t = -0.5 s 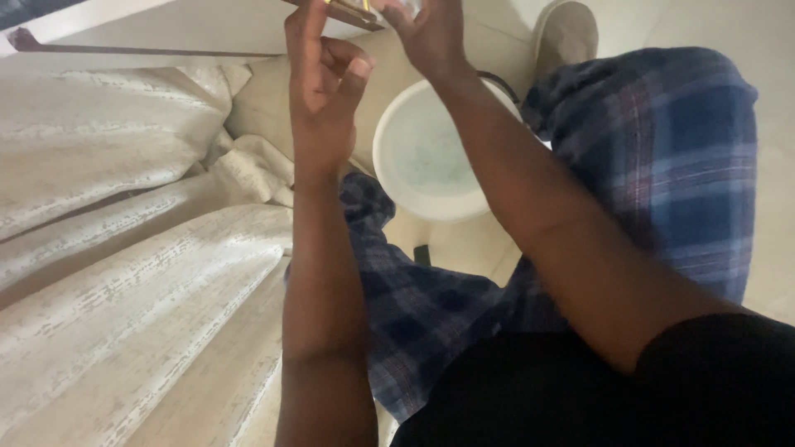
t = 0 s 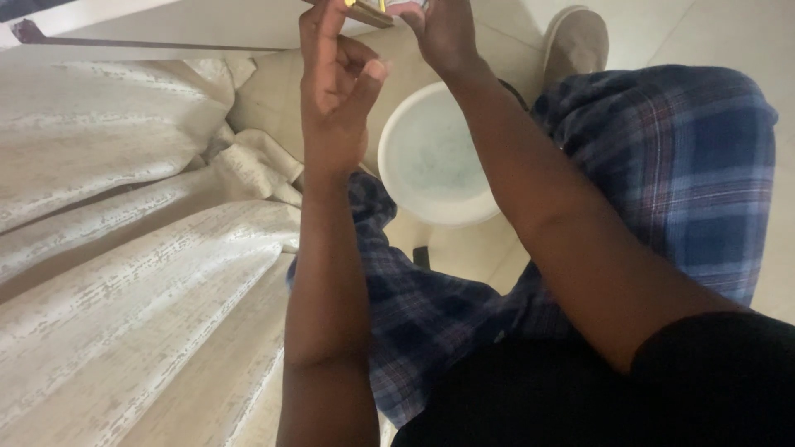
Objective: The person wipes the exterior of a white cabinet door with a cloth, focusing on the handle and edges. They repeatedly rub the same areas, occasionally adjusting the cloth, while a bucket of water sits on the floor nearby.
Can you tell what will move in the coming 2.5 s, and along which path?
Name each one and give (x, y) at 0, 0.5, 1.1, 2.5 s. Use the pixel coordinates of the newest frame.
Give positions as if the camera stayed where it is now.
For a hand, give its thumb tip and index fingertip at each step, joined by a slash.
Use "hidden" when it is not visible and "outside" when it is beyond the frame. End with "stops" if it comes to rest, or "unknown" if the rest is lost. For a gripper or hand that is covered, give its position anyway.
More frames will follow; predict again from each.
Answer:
white cleaning cloth: (400, 6) (407, 5) outside (413, 25)
right hand: (388, 12)/outside (394, 12)/outside (399, 19)/outside (398, 22)/(400, 18)

